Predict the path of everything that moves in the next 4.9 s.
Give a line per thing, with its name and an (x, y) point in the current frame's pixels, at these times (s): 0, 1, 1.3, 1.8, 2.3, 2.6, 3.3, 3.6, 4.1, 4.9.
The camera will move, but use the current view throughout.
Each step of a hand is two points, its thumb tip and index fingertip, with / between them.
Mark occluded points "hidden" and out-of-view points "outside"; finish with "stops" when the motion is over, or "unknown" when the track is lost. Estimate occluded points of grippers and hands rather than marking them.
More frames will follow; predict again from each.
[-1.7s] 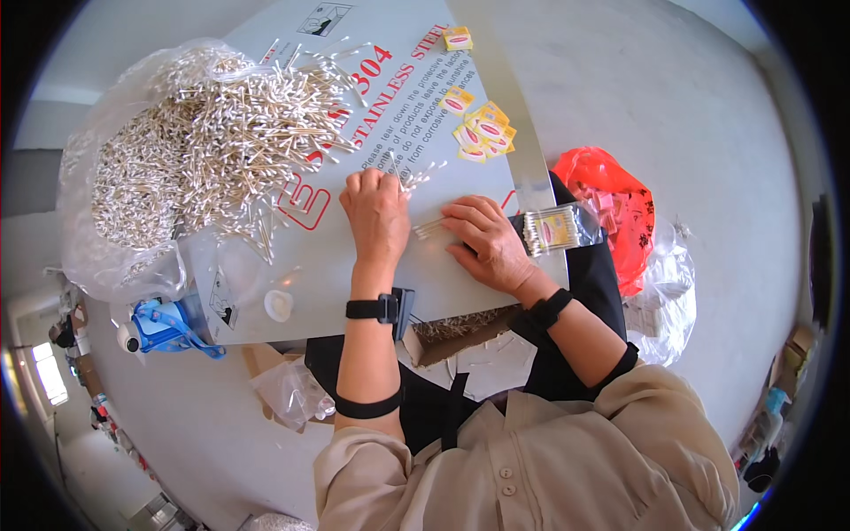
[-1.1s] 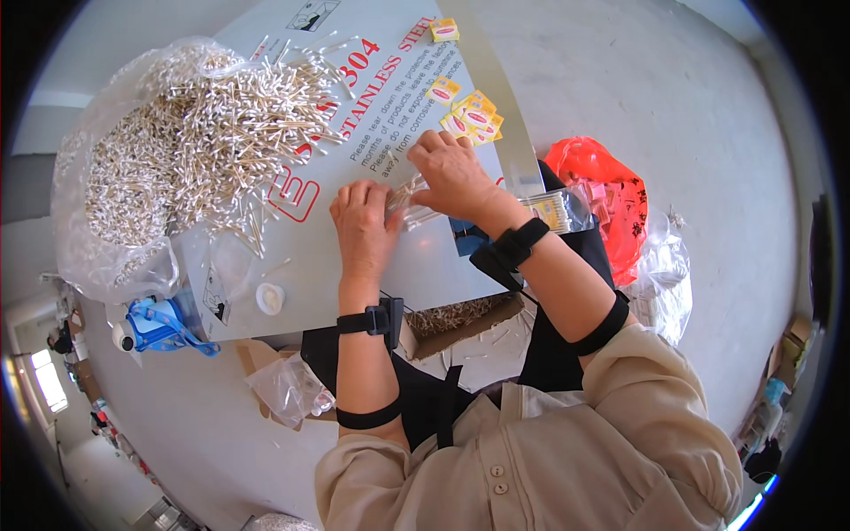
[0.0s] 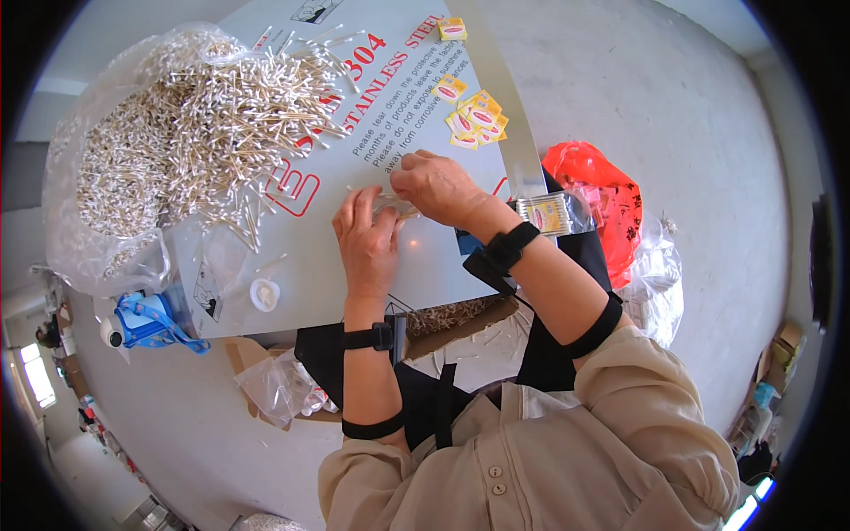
bunch of cotton swabs: (401, 207) (420, 216) (428, 214) (424, 215) (429, 220) (432, 220) (433, 218) (431, 208) (431, 222) (429, 227)
left hand: (395, 224)/(394, 214) (376, 190)/(359, 191) (399, 205)/(401, 202) (402, 213)/(378, 186) (401, 230)/(403, 222) (377, 219)/(375, 214) (462, 236)/(418, 194) (450, 217)/(413, 174) (410, 223)/(374, 195) (397, 233)/(387, 204)
right hand: (407, 194)/(406, 189) (456, 236)/(461, 222) (465, 231)/(463, 210) (444, 196)/(436, 170) (452, 212)/(445, 194) (457, 204)/(449, 191) (474, 184)/(463, 173) (471, 179)/(461, 167) (443, 189)/(434, 172) (451, 241)/(455, 231)

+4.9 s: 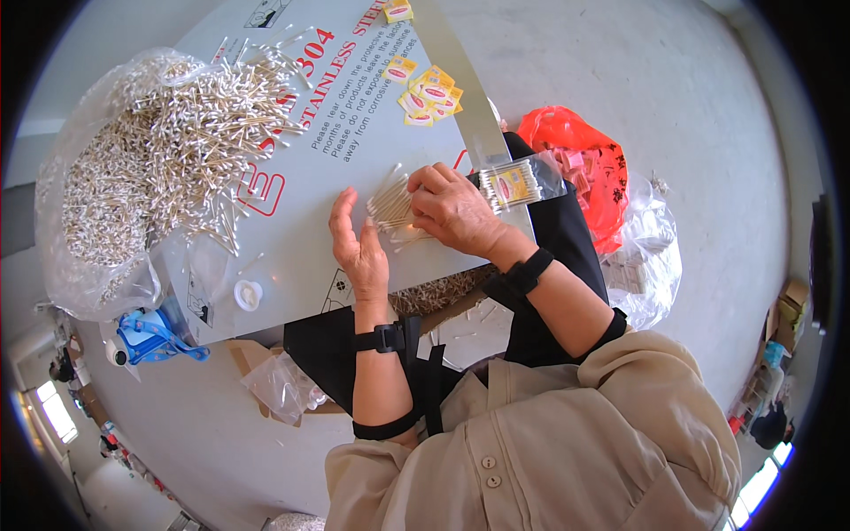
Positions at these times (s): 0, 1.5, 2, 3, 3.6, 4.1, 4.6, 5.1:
left hand: (367, 220)/(352, 192) (382, 203)/(366, 179) (405, 221)/(383, 188) (408, 219)/(387, 189) (399, 214)/(384, 187) (392, 183)/(377, 152) (434, 237)/(397, 197) (424, 237)/(394, 195)
right hand: (420, 221)/(423, 211) (391, 162)/(398, 159) (415, 183)/(412, 178) (415, 178)/(421, 177) (421, 176)/(420, 172) (440, 165)/(430, 151) (446, 214)/(442, 207) (444, 215)/(435, 198)

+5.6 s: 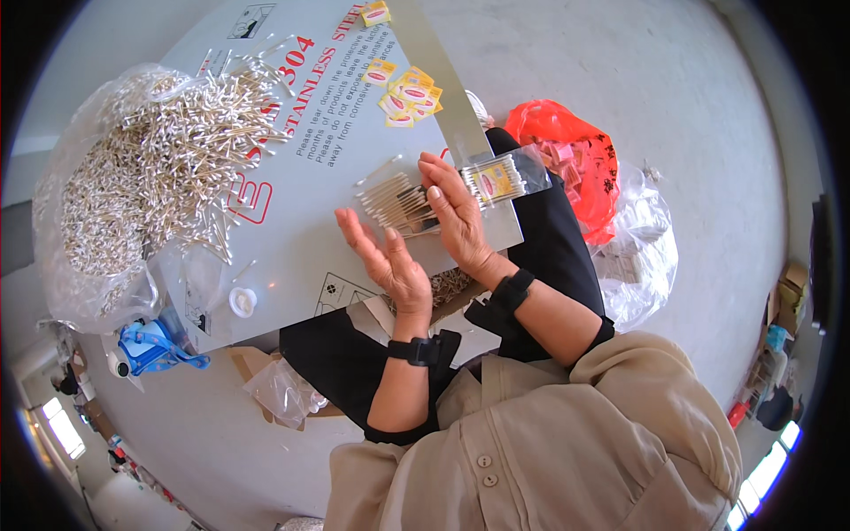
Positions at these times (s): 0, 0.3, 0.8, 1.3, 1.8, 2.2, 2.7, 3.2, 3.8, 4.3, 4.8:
left hand: (389, 230)/(347, 211) (396, 248)/(396, 227) (405, 251)/(407, 245) (376, 201)/(347, 178) (365, 199)/(354, 176) (361, 185)/(354, 158) (422, 224)/(371, 183) (350, 220)/(320, 191) (401, 225)/(353, 188) (438, 247)/(392, 198) unknown
right hand: (430, 189)/(420, 164) (435, 200)/(431, 175) (436, 213)/(433, 196) (427, 155)/(416, 140) (411, 169)/(400, 154) (416, 177)/(410, 155) (430, 165)/(414, 148) (427, 171)/(414, 150) (439, 186)/(433, 173) (438, 218)/(436, 215) (439, 220)/(435, 210)

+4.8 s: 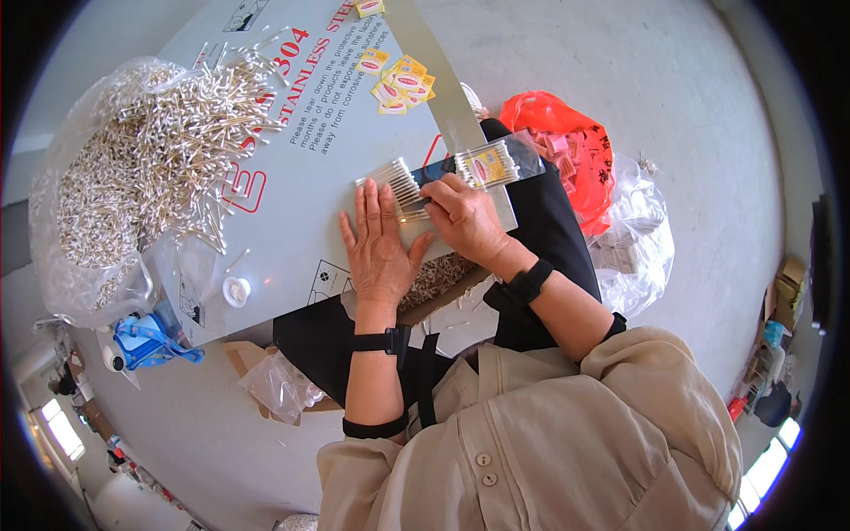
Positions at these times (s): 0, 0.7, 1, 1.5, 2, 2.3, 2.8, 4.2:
bunch of cotton swabs: (394, 192) (396, 193) (395, 193) (395, 195) (395, 196) (396, 199) (400, 202) (448, 179)
right hand: (431, 207)/(428, 197) (427, 207)/(423, 196) (426, 201)/(421, 187) (425, 196)/(417, 178) (425, 196)/(419, 183) (418, 182)/(411, 169) (396, 155)/(401, 153) (472, 181)/(474, 134)

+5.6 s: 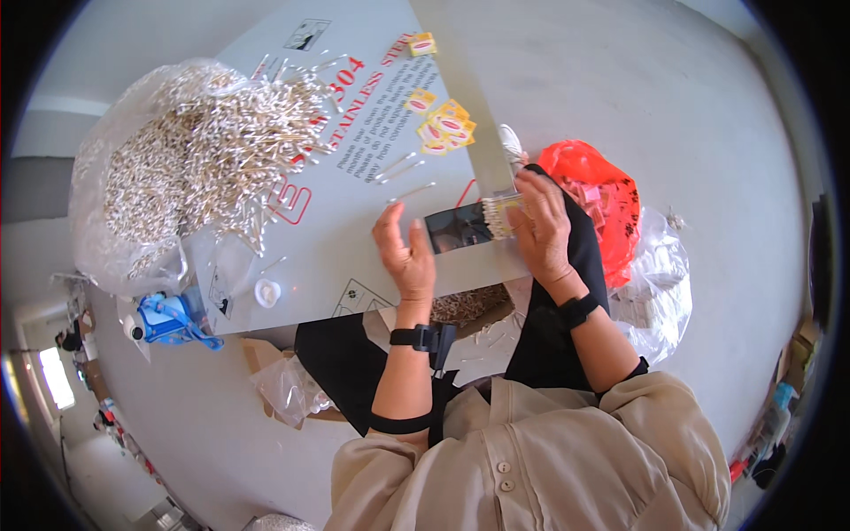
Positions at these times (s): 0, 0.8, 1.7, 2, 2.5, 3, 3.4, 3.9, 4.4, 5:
bunch of cotton swabs: hidden (306, 123) (396, 197) (373, 203) (383, 200) (397, 202) (395, 214) stops
left hand: (417, 223)/(401, 203) (314, 140)/(319, 128) (372, 170)/(354, 153) (330, 175)/(312, 154) (357, 214)/(346, 208) (372, 190)/(370, 184) (384, 229)/(372, 199) (389, 229)/(373, 206) (381, 231)/(375, 218) (377, 215)/(375, 210)
right hand: (512, 211)/(517, 180) (425, 231)/(411, 197) (443, 213)/(435, 175) (417, 226)/(410, 192) (420, 225)/(413, 193) (423, 235)/(419, 218) (420, 208)/(413, 175) (433, 197)/(435, 193) (421, 221)/(415, 203) (424, 226)/(420, 222)

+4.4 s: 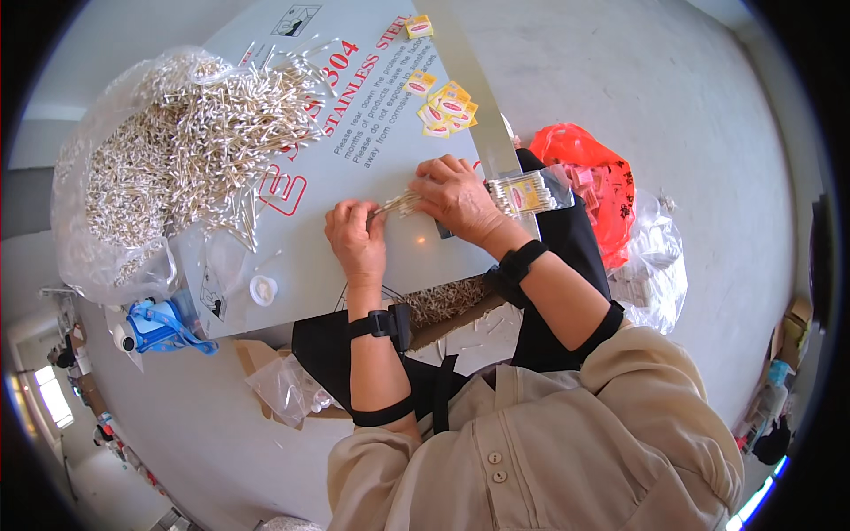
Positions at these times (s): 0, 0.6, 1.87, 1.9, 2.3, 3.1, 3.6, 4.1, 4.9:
bunch of cotton swabs: (400, 203) (403, 203) (417, 202) (419, 202) (421, 199) (424, 199) (413, 202) stops
small bunch of cotton swabs: hidden hidden hidden hidden hidden hidden hidden (327, 129) (390, 170)
left hand: (380, 218)/(374, 204) (375, 201)/(374, 197) (403, 213)/(373, 182) (414, 215)/(380, 182) (408, 219)/(405, 201) (431, 222)/(408, 182) (325, 170)/(320, 148) (329, 135)/(326, 130) (375, 183)/(372, 180)
right hand: (423, 206)/(417, 187) (426, 210)/(422, 207) (443, 170)/(432, 155) (445, 170)/(433, 155) (436, 180)/(432, 165) (444, 170)/(433, 165) (439, 189)/(434, 176) (432, 197)/(431, 178) (432, 193)/(431, 176)

